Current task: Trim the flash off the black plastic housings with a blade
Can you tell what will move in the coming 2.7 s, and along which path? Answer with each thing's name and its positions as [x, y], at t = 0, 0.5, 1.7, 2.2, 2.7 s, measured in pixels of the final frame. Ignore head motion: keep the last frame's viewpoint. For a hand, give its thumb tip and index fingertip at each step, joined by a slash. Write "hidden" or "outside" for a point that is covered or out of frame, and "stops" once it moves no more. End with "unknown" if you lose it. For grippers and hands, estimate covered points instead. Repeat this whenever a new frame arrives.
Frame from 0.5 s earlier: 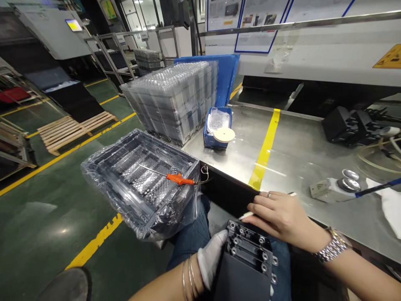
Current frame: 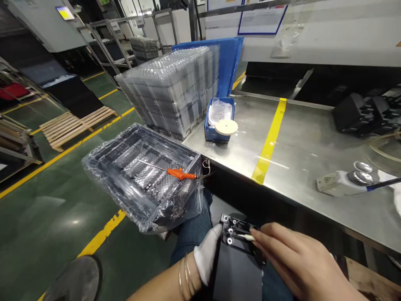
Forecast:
black plastic housing: [238, 263] [236, 262] hidden hidden [228, 233]
cream-handled trimming blade: [248, 237] [254, 244] [243, 225] [246, 223] [256, 215]
right hand: [262, 247]/[249, 241] [267, 255]/[253, 244] [254, 234]/[244, 222] [257, 232]/[246, 219] [267, 229]/[254, 220]

